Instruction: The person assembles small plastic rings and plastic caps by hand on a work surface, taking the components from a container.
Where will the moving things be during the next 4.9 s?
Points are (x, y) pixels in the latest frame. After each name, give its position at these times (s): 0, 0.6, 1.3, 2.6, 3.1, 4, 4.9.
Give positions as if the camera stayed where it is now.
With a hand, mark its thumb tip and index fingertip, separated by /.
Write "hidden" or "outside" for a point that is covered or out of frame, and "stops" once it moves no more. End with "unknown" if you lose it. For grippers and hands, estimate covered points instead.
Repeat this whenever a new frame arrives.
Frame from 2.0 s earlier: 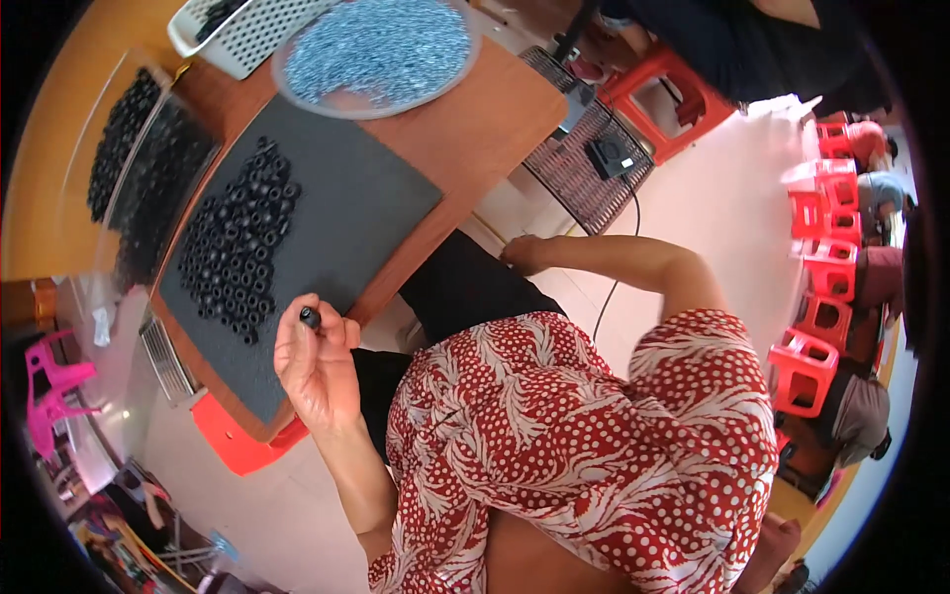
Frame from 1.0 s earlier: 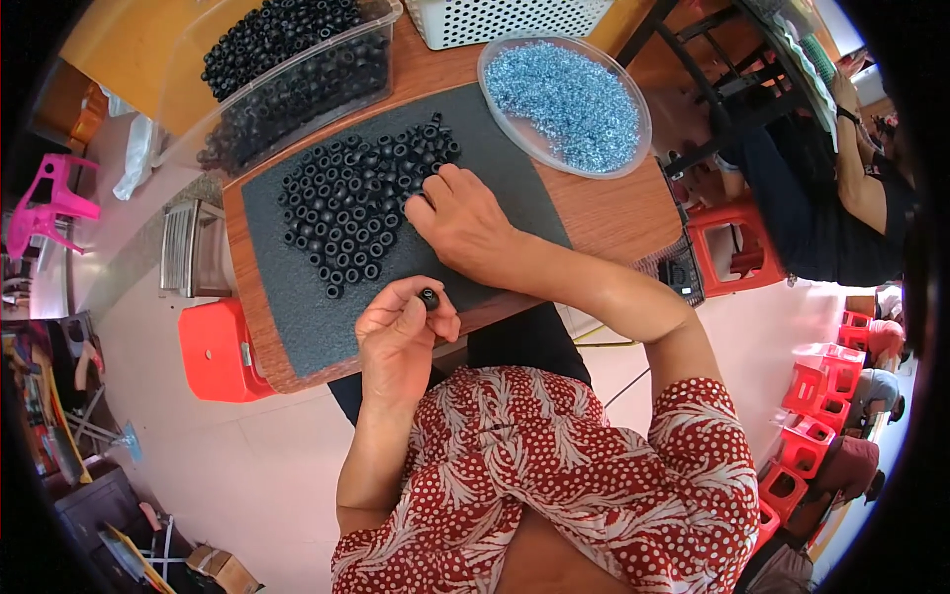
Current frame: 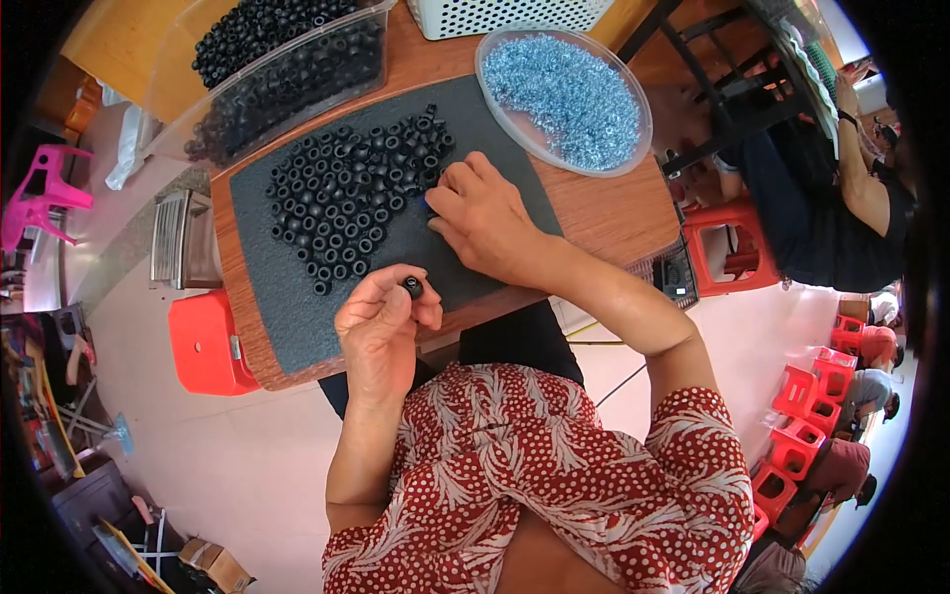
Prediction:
right hand: (444, 224)/(446, 212) (453, 258)/(452, 236) (446, 268)/(441, 257) (448, 272)/(449, 261) (451, 279)/(463, 268) (455, 273)/(455, 263) (471, 290)/(474, 283)

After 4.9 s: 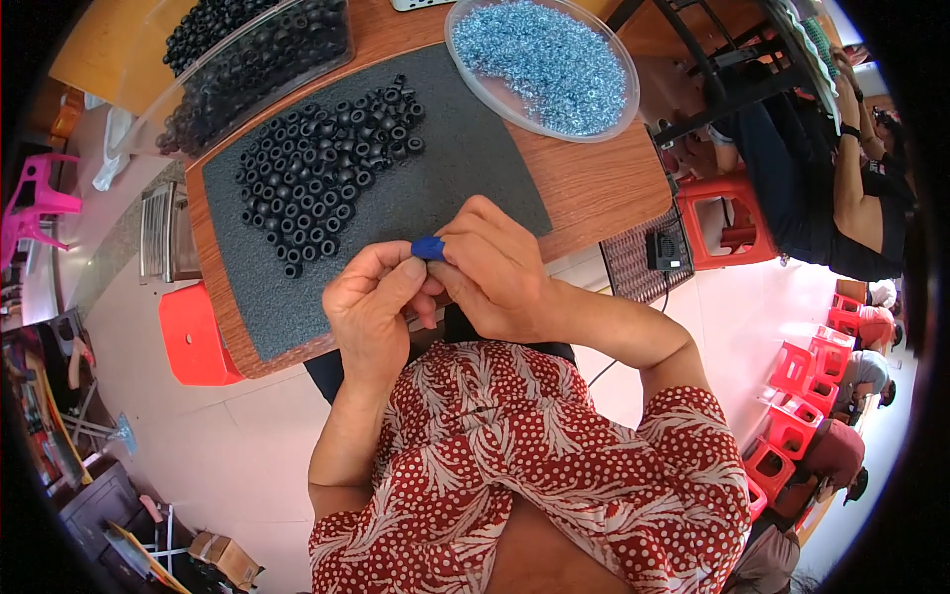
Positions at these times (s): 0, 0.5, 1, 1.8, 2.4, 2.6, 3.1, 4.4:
left hand: (412, 256)/(424, 250) (406, 242)/(417, 241) (405, 246)/(426, 247) (421, 262)/(450, 265) (415, 254)/(438, 251) (375, 244)/(390, 234) (299, 192)/(295, 167) (397, 207)/(403, 197)
right hand: (448, 266)/(449, 258) (423, 283)/(431, 247) (439, 266)/(458, 255) (448, 284)/(473, 264) (450, 262)/(471, 249) (447, 192)/(482, 181) outside (437, 226)/(446, 210)

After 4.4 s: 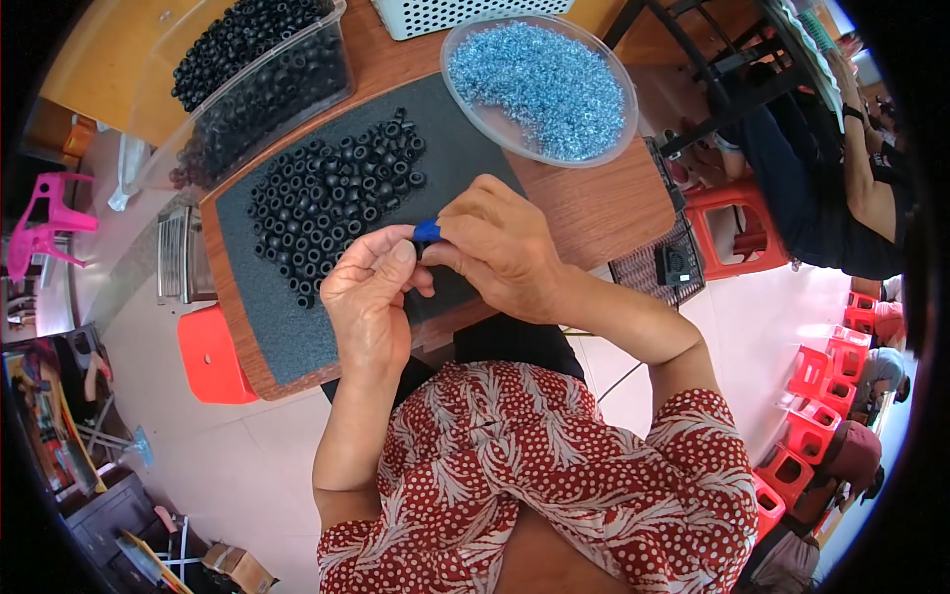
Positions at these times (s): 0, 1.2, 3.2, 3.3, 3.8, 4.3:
black plastic cap: (417, 248) (432, 268) (440, 280) (439, 281) (441, 274) (438, 271)
left hand: (402, 238)/(408, 227) (444, 276)/(430, 249) (450, 288)/(437, 270) (449, 289)/(436, 271) (449, 281)/(438, 265) (442, 279)/(433, 262)
right hand: (439, 255)/(446, 240) (446, 261)/(450, 272) (509, 125)/(508, 118) (508, 126)/(506, 120) (503, 121)/(510, 113) (515, 107)/(517, 94)

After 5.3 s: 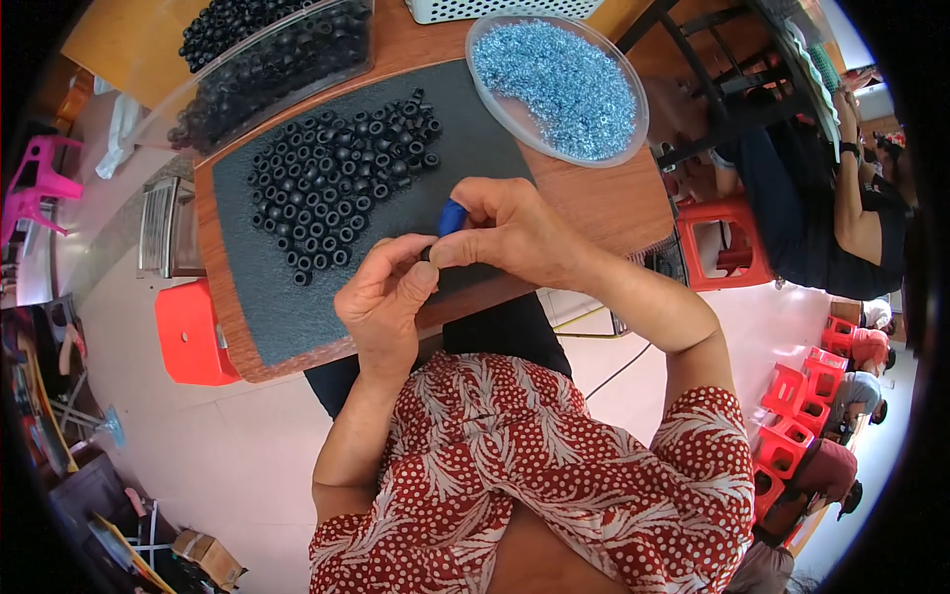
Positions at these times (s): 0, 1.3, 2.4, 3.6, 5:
black plastic cap: (426, 254) (407, 273) (410, 259) (427, 262) (424, 257)
left hand: (435, 263)/(428, 242) (405, 280)/(408, 261) (407, 265)/(410, 245) (429, 268)/(426, 246) (423, 262)/(426, 244)
right hand: (440, 252)/(462, 242) (451, 194)/(448, 184) (444, 245)/(445, 221) (450, 266)/(449, 245) (450, 255)/(452, 239)

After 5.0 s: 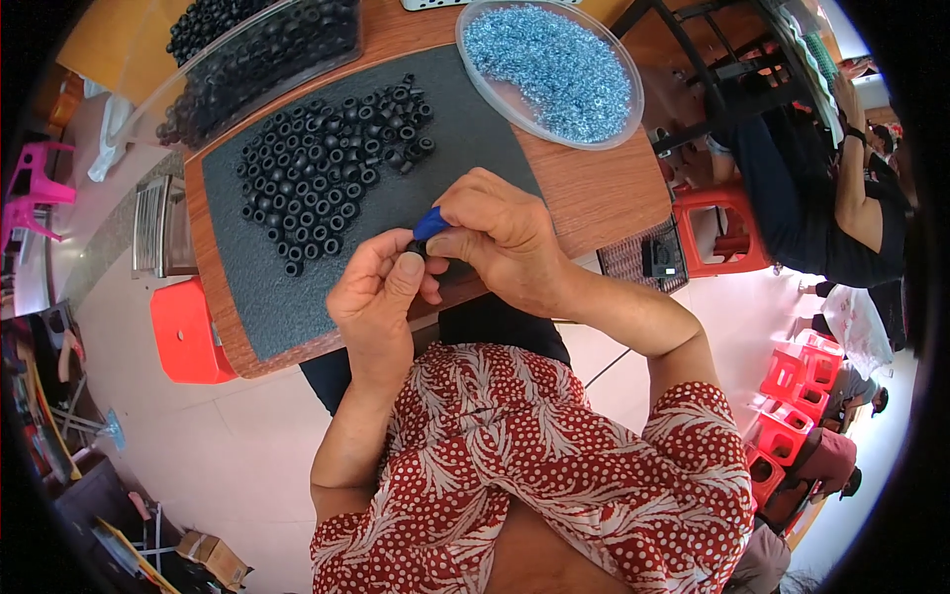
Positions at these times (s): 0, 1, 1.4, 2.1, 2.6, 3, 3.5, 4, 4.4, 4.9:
black plastic cap: (416, 248) (423, 240) (429, 250) (439, 265) hidden hidden hidden hidden hidden hidden
left hand: (415, 253)/(417, 234) (409, 240)/(420, 240) (422, 241)/(428, 240) (421, 264)/(447, 263) (428, 258)/(450, 260) (392, 251)/(402, 241) (389, 191)/(407, 158) (397, 219)/(403, 193) (405, 236)/(410, 215) (375, 204)/(386, 189)
right hand: (442, 246)/(444, 229) (437, 282)/(434, 226) (440, 266)/(457, 250) (447, 285)/(474, 261) (455, 282)/(486, 260) outside outside (524, 115)/(526, 105) (512, 105)/(518, 101) (492, 139)/(504, 124)

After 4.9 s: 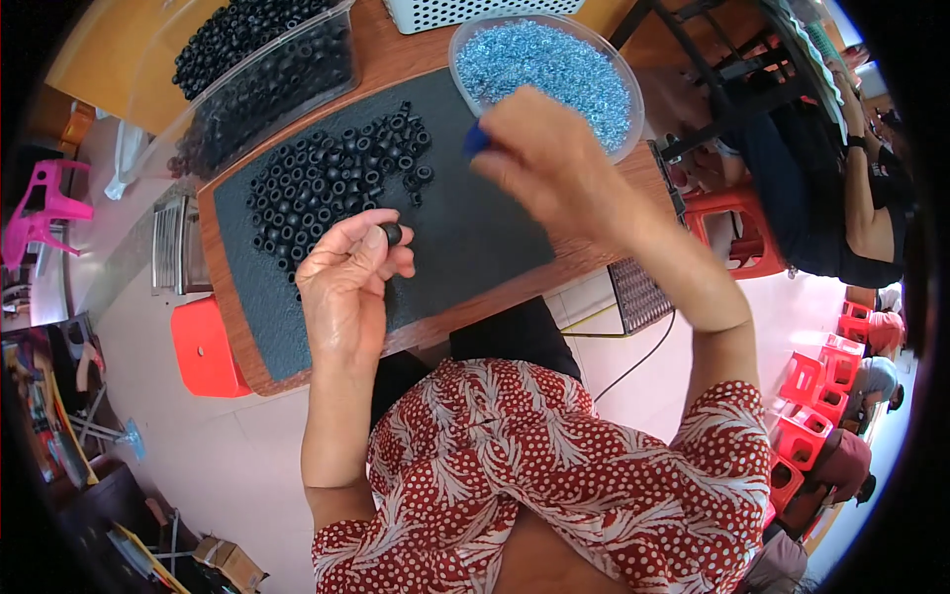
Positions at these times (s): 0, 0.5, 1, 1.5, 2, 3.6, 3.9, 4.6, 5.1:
black plastic cap: (390, 233) (406, 242) (401, 247) (412, 254) (415, 273) (390, 255) (397, 256) (406, 258) (411, 258)
left hand: (379, 228)/(389, 214) (397, 242)/(403, 217) (391, 238)/(412, 231) (400, 255)/(417, 242) (403, 272)/(419, 256) (378, 260)/(392, 239) (383, 261)/(400, 242) (390, 264)/(403, 242) (397, 268)/(407, 241)
right hand: (489, 160)/(499, 145) (434, 250)/(445, 234) (439, 247)/(455, 232) (427, 253)/(446, 240) (451, 211)/(473, 205) (436, 261)/(432, 244) (445, 249)/(446, 238) (437, 256)/(438, 239) (443, 257)/(440, 235)

